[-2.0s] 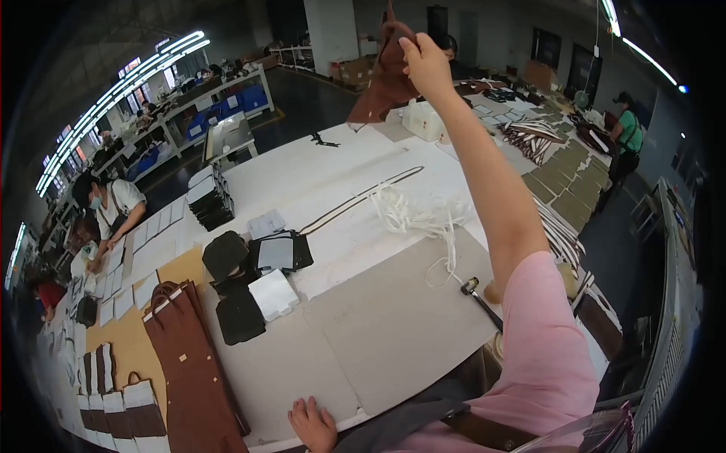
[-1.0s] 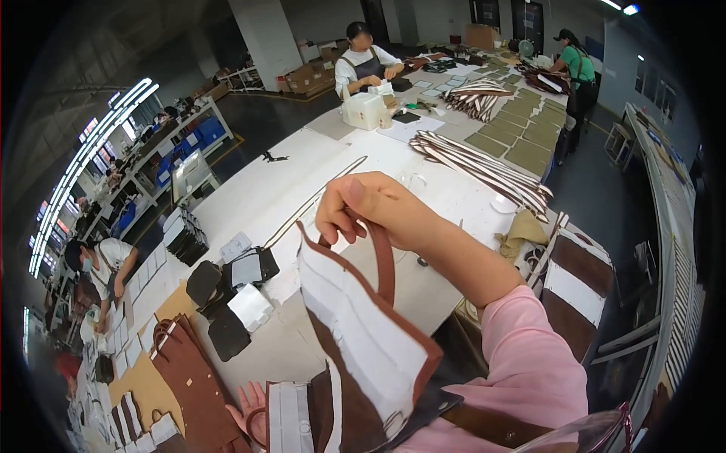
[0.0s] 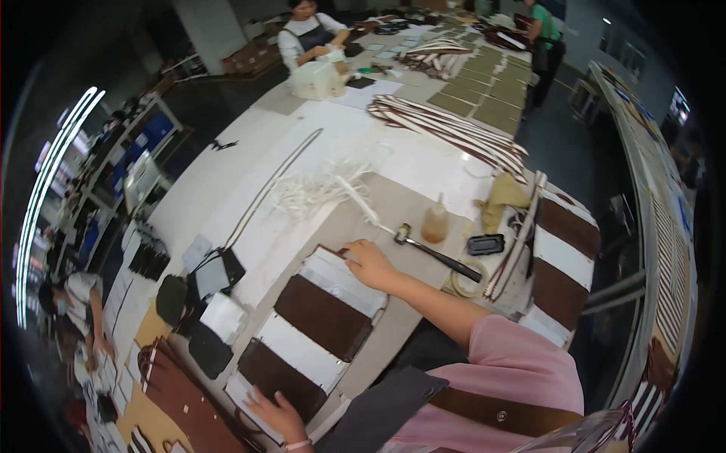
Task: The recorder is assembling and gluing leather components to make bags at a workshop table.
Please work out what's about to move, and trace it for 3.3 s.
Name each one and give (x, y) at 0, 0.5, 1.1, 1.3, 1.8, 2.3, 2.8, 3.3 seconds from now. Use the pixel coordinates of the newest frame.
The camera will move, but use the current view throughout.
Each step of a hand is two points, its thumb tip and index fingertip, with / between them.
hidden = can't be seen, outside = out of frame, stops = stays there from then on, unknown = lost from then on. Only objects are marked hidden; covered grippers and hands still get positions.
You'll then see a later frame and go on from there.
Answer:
long brown leather strip with white backing: (270, 183) (270, 183) (220, 189) (233, 188) (162, 235) (285, 302) (304, 321) (316, 315)
left hand: (276, 395)/(254, 389) (311, 381)/(289, 373) stops
right hand: (347, 263)/(344, 247) (262, 249)/(257, 240) (263, 247)/(258, 237) (277, 253)/(276, 246) (254, 240)/(234, 237) (365, 316)/(363, 311) (386, 330)/(372, 333) (400, 306)/(383, 320)

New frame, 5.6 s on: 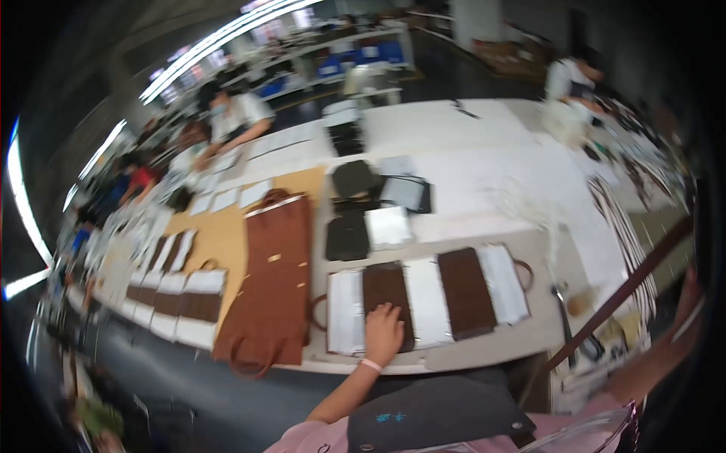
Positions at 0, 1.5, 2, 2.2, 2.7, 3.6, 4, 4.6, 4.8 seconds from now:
brown leather bag panel with white lining and handles: (427, 300) (433, 298) (440, 309) stops
tangled bunch of white tape strips: (531, 207) (531, 207) (531, 207) (531, 207) (531, 207) (539, 216) (529, 211) (529, 199) (521, 219)
single white tape strip: hidden hidden hidden hidden hidden (501, 282) (466, 297) (393, 295) (430, 321)
left hand: (403, 322)/(399, 308) (324, 329)/(313, 318) (329, 323)/(312, 313) (328, 334)/(317, 326) (321, 339)/(316, 330) (464, 294)/(478, 298) (432, 306)/(443, 320) (370, 322)/(399, 324) (408, 320)/(442, 333)

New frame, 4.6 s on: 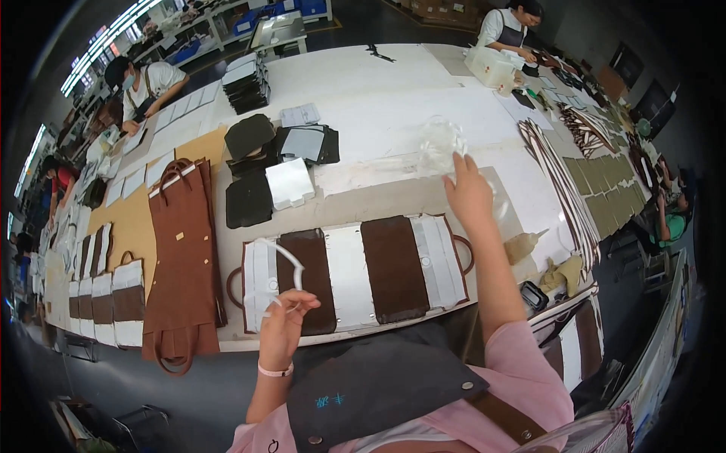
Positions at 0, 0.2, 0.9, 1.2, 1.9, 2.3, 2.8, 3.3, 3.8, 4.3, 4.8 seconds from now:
tangled bunch of white tape strips: (445, 147) (437, 168) (418, 120) (456, 144) (460, 160) (468, 171) stops
single white tape strip: (294, 266) (337, 294) (322, 300) (322, 301) (328, 299) (333, 302) (342, 295) (349, 295) (351, 269) (349, 260) (347, 272)
left hand: (273, 300)/(307, 297) (311, 297)/(354, 305) (287, 317)/(335, 320) (296, 315)/(341, 319) (298, 314)/(340, 317) (286, 311)/(332, 326) (220, 291)/(238, 291) (207, 297)/(214, 289) (237, 281)/(241, 280) (256, 271)/(257, 274) (257, 287)/(258, 289)
right hand: (445, 182)/(456, 153) (431, 225)/(427, 197) (435, 148)/(426, 122) (465, 165)/(461, 142) (490, 181)/(493, 174) (367, 328)/(363, 325) (444, 283)/(448, 286) (473, 278)/(474, 280) (453, 247)/(456, 252) (435, 242)/(441, 245) (442, 249)/(447, 252)

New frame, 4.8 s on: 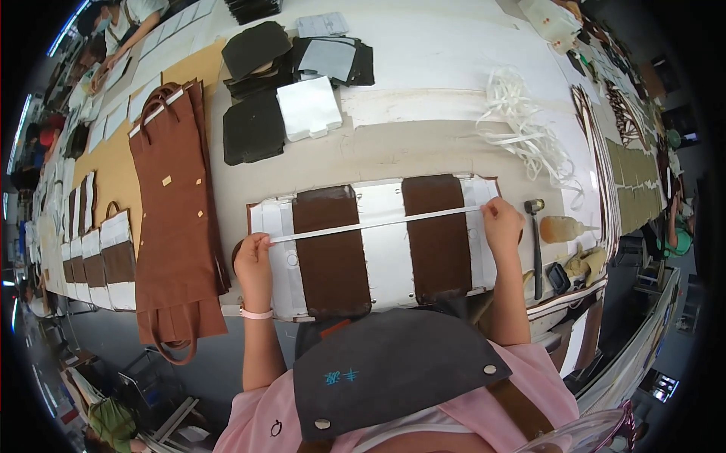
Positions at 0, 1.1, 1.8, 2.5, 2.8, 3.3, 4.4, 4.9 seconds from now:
single white tape strip: (375, 223) (420, 264) (538, 268) (575, 264) (468, 221) (405, 209) (351, 205) (356, 207)
left hand: (264, 238)/(265, 240) (351, 212)/(348, 199) (350, 233)/(338, 201) (392, 282)/(390, 244) (373, 259)/(374, 223) (342, 251)/(327, 206) (310, 246)/(280, 216) (310, 246)/(276, 212)
right hand: (482, 209)/(487, 213) (460, 269)/(450, 275) (589, 291)/(574, 280) (641, 299)/(643, 276) (484, 213)/(474, 210) (375, 206)/(373, 207) (293, 205)/(301, 205) (293, 203)/(302, 203)

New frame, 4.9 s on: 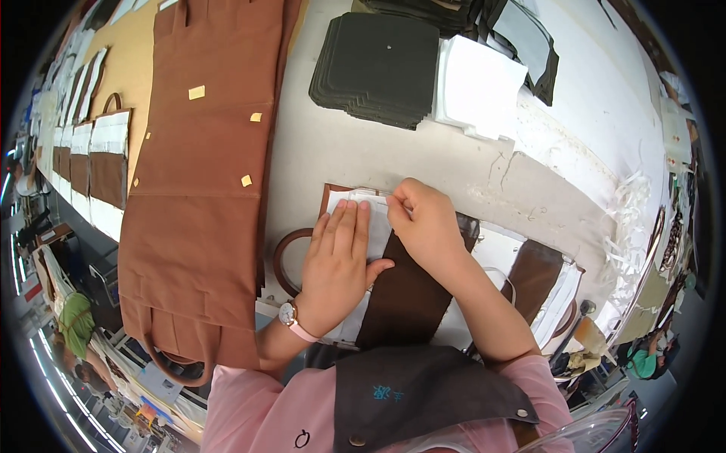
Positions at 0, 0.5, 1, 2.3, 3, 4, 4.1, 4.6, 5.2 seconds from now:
single white tape strip: (476, 258) (486, 263) (483, 268) (486, 268) (479, 265) (415, 223) (424, 221) (424, 228) (421, 231)
left hand: (389, 265)/(364, 206) (390, 264)/(363, 210) (391, 263)/(361, 210) (388, 250)/(362, 204) (388, 251)/(363, 202) (378, 248)/(367, 203) stops
right hand: (391, 202)/(404, 209) (392, 206)/(396, 209) (390, 200)/(397, 206) (388, 201)/(395, 204) (390, 206)/(398, 209) (424, 225)/(433, 228) (435, 227)/(446, 231) (433, 234)/(446, 239) (430, 241)/(444, 244)

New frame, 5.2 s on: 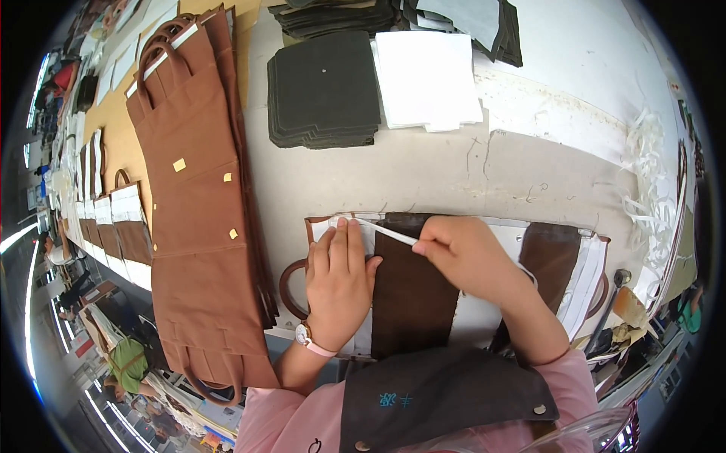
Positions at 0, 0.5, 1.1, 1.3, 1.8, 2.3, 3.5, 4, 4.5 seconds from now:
single white tape strip: (410, 240) (464, 266) (390, 221) (391, 221) (390, 221) (433, 232) (442, 231) (430, 223) (426, 218)
left hand: (373, 261)/(353, 222) (359, 258)/(350, 221) (348, 259)/(357, 219) (351, 259)/(368, 223) (368, 261)/(376, 222) (395, 261)/(386, 220) (397, 257)/(377, 220) (400, 257)/(379, 221) (403, 264)/(396, 223)
right hand: (417, 249)/(434, 249) (359, 260)/(372, 256) (400, 221)/(416, 228) (400, 222)/(415, 228) (399, 220)/(413, 227) (448, 234)/(461, 240) (435, 246)/(450, 237) (440, 226)/(452, 231) (439, 220)/(449, 226)

